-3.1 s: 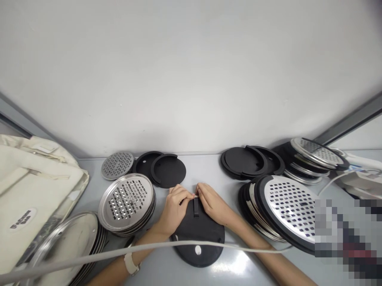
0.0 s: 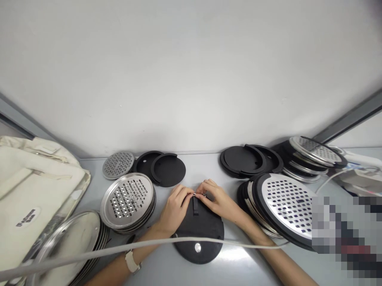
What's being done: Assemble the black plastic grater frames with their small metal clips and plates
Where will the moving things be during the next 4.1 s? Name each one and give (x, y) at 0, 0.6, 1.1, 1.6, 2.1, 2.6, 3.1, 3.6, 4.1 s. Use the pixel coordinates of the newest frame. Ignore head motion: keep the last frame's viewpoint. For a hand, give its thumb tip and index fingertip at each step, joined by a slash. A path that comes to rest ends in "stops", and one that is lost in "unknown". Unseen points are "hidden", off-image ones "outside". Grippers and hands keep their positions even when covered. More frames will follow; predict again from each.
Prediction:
right hand: (198, 194)/(199, 197) (199, 190)/(199, 196) (199, 192)/(201, 187) (195, 194)/(192, 183) (196, 190)/(192, 189) (196, 189)/(192, 191) (197, 189)/(190, 188) (197, 190)/(192, 193) (197, 192)/(192, 192)

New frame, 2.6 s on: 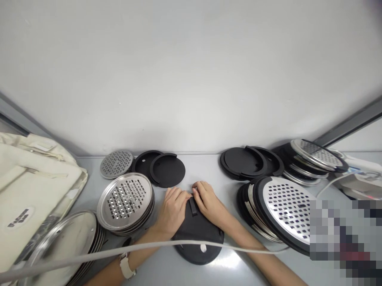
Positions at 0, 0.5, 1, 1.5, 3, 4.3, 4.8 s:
round black plastic grater frame: (198, 230) (198, 229) (198, 229) (198, 230) (199, 230) (198, 230) (191, 233)
left hand: (187, 197)/(189, 201) (186, 196)/(190, 203) (186, 196)/(189, 203) (187, 196)/(190, 203) (188, 195)/(191, 202) (197, 209)/(188, 208) (189, 209)/(188, 211)
right hand: (196, 191)/(192, 192) (197, 191)/(190, 190) (197, 192)/(192, 194) (197, 193)/(192, 194) (198, 191)/(194, 194) (196, 194)/(194, 199) (197, 195)/(196, 200)

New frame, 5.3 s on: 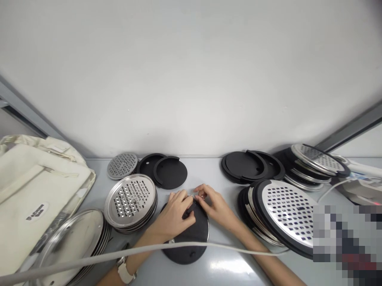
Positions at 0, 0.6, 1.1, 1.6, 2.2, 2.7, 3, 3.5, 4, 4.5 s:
right hand: (199, 196)/(196, 195) (198, 201)/(193, 198) (195, 199)/(194, 201) (195, 199)/(197, 203) (197, 199)/(199, 207) (199, 202)/(200, 208) stops

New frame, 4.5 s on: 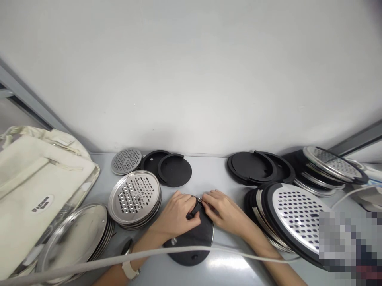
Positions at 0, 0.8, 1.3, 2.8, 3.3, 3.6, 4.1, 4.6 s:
left hand: (195, 211)/(190, 212) (195, 212)/(191, 213) (195, 211)/(191, 213) (198, 212)/(191, 215) (200, 213)/(203, 204) (200, 213)/(201, 208) (200, 213)/(201, 208) (199, 214)/(203, 203)
right hand: (206, 204)/(207, 209) (207, 196)/(209, 206) (204, 199)/(209, 209) (203, 203)/(208, 213) (205, 203)/(205, 212) (205, 204)/(209, 214) (207, 207)/(215, 214) (205, 207)/(213, 216)

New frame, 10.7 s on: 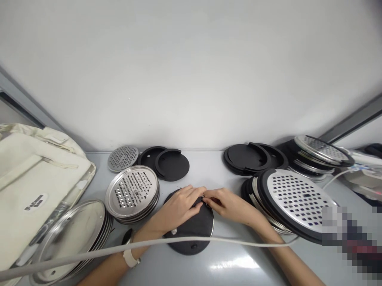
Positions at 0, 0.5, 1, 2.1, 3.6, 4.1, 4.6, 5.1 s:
round black plastic grater frame: (189, 222) (188, 223) (187, 227) (189, 248) stops
small metal clip: (204, 196) (202, 195) (206, 203) (210, 214) (209, 216) (210, 213) (211, 215) (215, 229)
left hand: (201, 204)/(208, 192) (201, 206)/(206, 194) (201, 211)/(208, 203) (205, 235)/(216, 223) (206, 232)/(217, 223) (207, 234)/(217, 225) (206, 232)/(216, 225) (208, 236)/(219, 233)
right hand: (207, 200)/(206, 207) (207, 200)/(210, 208) (211, 213)/(220, 219) (212, 223)/(218, 234) (212, 227)/(213, 234) (214, 224)/(209, 223) (214, 224)/(213, 229) (234, 231)/(234, 236)

